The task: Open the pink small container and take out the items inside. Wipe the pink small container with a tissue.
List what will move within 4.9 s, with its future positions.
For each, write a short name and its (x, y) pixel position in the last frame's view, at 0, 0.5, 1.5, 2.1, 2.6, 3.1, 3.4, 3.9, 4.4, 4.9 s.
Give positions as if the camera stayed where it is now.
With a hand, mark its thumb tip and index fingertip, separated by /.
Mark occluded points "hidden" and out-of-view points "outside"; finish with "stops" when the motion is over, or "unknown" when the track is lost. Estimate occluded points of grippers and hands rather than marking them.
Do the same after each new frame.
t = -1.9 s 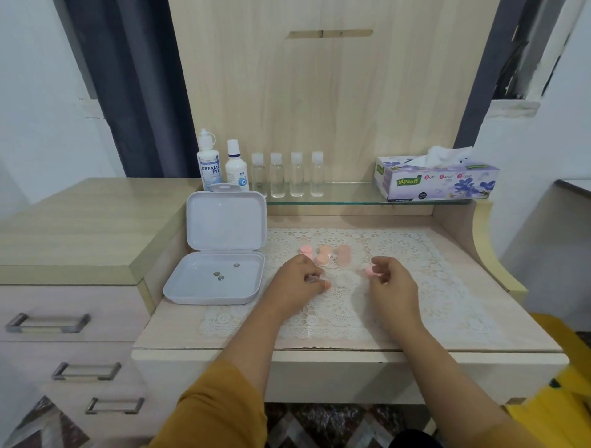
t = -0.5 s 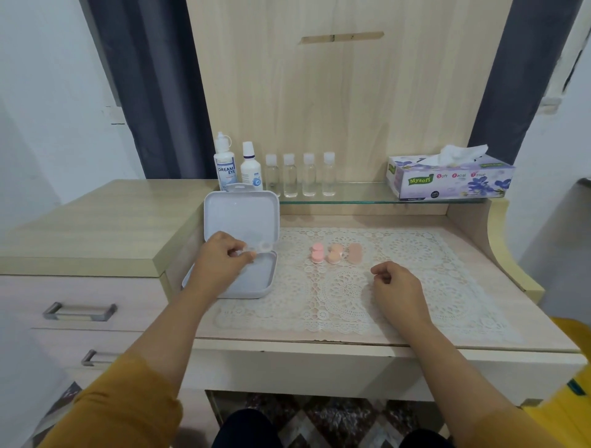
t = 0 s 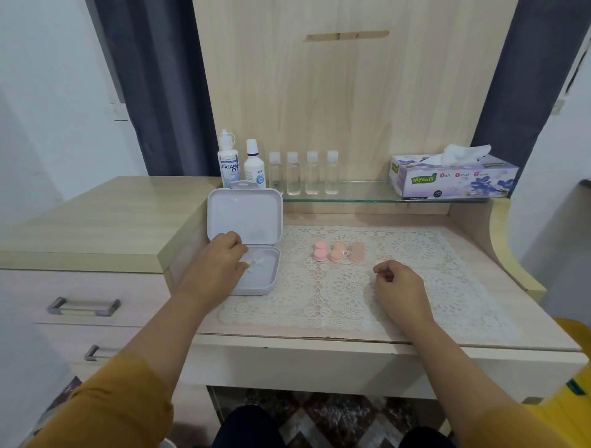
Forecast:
clear contact lens case base: (251, 258) (254, 256) (250, 260) (245, 257) (276, 252) (336, 265) stops
white tissue: (460, 154) (460, 154) (460, 154) (460, 154) (460, 154) (460, 154) (460, 154) (460, 154) (456, 148) (437, 134)
left hand: (239, 269)/(239, 256) (232, 267)/(240, 260) (238, 265)/(242, 259) (248, 256)/(240, 253) (283, 250)/(272, 246) (341, 263)/(329, 265) (336, 264)/(330, 262) stops
right hand: (388, 275)/(374, 268) (387, 275)/(374, 268) (388, 275)/(374, 268) (388, 275)/(374, 268) (388, 275)/(374, 268) (389, 268)/(377, 263) (393, 254)/(385, 249) (422, 166)/(426, 160) (429, 158)/(438, 172) (439, 127)/(463, 91)

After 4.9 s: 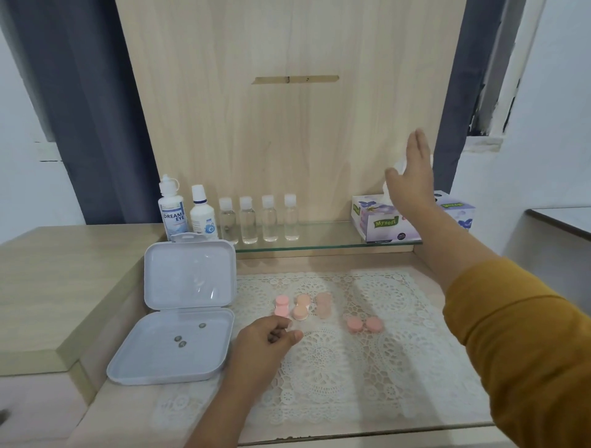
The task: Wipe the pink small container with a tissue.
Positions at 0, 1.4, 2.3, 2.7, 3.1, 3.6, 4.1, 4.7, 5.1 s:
white tissue: (395, 180) (415, 126) (332, 303) (302, 330) (307, 341) (315, 331) (304, 337) stops
right hand: (396, 170)/(416, 136) (422, 146)/(421, 141) (354, 303)/(354, 304) (322, 329)/(309, 314) (319, 333)/(315, 323) (333, 323)/(324, 313) (315, 348)/(309, 342) (311, 333)/(303, 316) (316, 346)/(313, 340)

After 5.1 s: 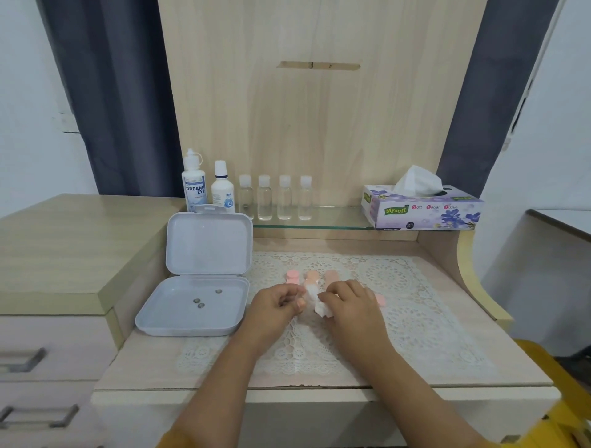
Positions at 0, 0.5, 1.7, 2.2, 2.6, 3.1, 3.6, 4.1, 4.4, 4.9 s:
white tissue: (318, 300) (323, 292) (307, 298) (318, 302) (306, 300) (309, 301) (305, 302) (311, 295) stops
left hand: (303, 302)/(308, 289) (305, 302)/(309, 289) (300, 307)/(316, 302) (295, 300)/(302, 296) (289, 303)/(297, 298) (288, 303)/(299, 303) (289, 303)/(300, 305) (304, 297)/(310, 288) (307, 307)/(310, 292) (310, 311)/(312, 297)
right hand: (326, 313)/(323, 309) (323, 299)/(329, 303) (308, 301)/(305, 299) (305, 307)/(308, 283) (319, 310)/(310, 303) (316, 304)/(313, 309) (306, 314)/(308, 300) (309, 305)/(318, 307) (307, 307)/(295, 291) (306, 308)/(298, 298)

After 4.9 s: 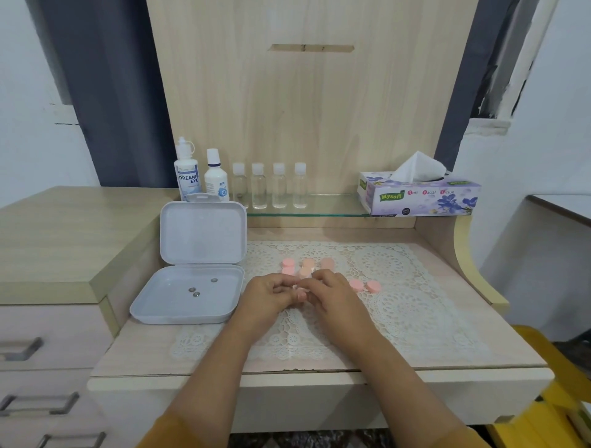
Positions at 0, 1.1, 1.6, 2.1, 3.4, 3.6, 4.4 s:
white tissue: (304, 284) (304, 283) (314, 280) (304, 278) (309, 276) (338, 254) (312, 285)
right hand: (300, 294)/(292, 285) (297, 294)/(298, 297) (313, 284)/(312, 281) (303, 290)/(298, 286) (318, 289)/(313, 289) (335, 276)/(323, 262) (311, 288)/(296, 267)

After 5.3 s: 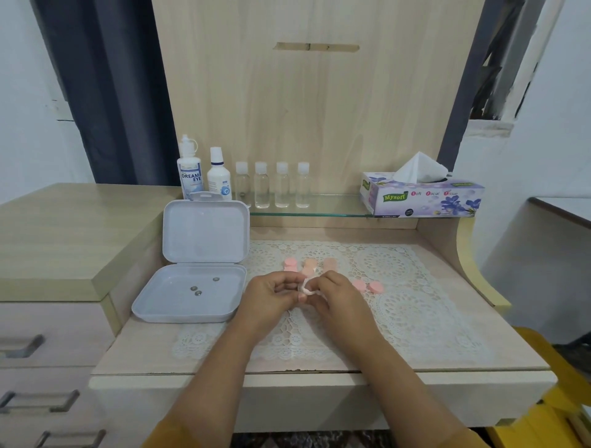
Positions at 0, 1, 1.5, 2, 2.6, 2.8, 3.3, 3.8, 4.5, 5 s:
white tissue: (309, 285) hidden hidden (320, 274) (314, 292) (317, 293) (330, 277) (313, 276) (313, 280) (311, 284)
left hand: (304, 298)/(308, 280) (298, 284)/(299, 273) (297, 285)/(301, 271) (297, 284)/(299, 273) stops
right hand: (303, 294)/(304, 288) (315, 289)/(316, 249) (317, 305)/(309, 279) (324, 277)/(321, 273) (312, 291)/(308, 278) (312, 299)/(310, 284) (320, 278)/(322, 280) (315, 288)/(308, 277) (312, 282)/(310, 277) (314, 290)/(308, 275)

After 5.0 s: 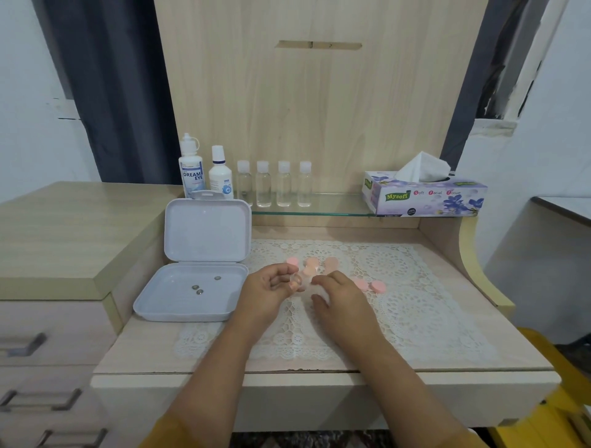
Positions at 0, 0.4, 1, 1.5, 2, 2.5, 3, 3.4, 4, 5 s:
clear contact lens case base: (301, 281) (303, 283) (300, 276) (301, 278) (300, 281) (300, 275) (311, 278) (313, 284) stops
white tissue: (313, 284) (317, 291) (351, 271) (313, 275) (312, 283) (318, 274) (329, 280) (328, 289) (326, 285) (353, 267)
left hand: (297, 282)/(298, 271) (299, 283)/(306, 270) (292, 280)/(299, 264) (298, 279)/(301, 268) (297, 281)/(300, 270) (293, 278)/(298, 263) (304, 285)/(308, 268) (309, 293)/(314, 277) (307, 288)/(309, 278) (307, 286)/(306, 278)
right hand: (316, 289)/(311, 274) (313, 293)/(313, 285) (339, 268)/(343, 264) (318, 280)/(312, 275) (317, 291)/(309, 281) (322, 279)/(318, 272) (334, 279)/(323, 270) (327, 283)/(317, 281) (324, 282)/(313, 276) (352, 266)/(349, 261)

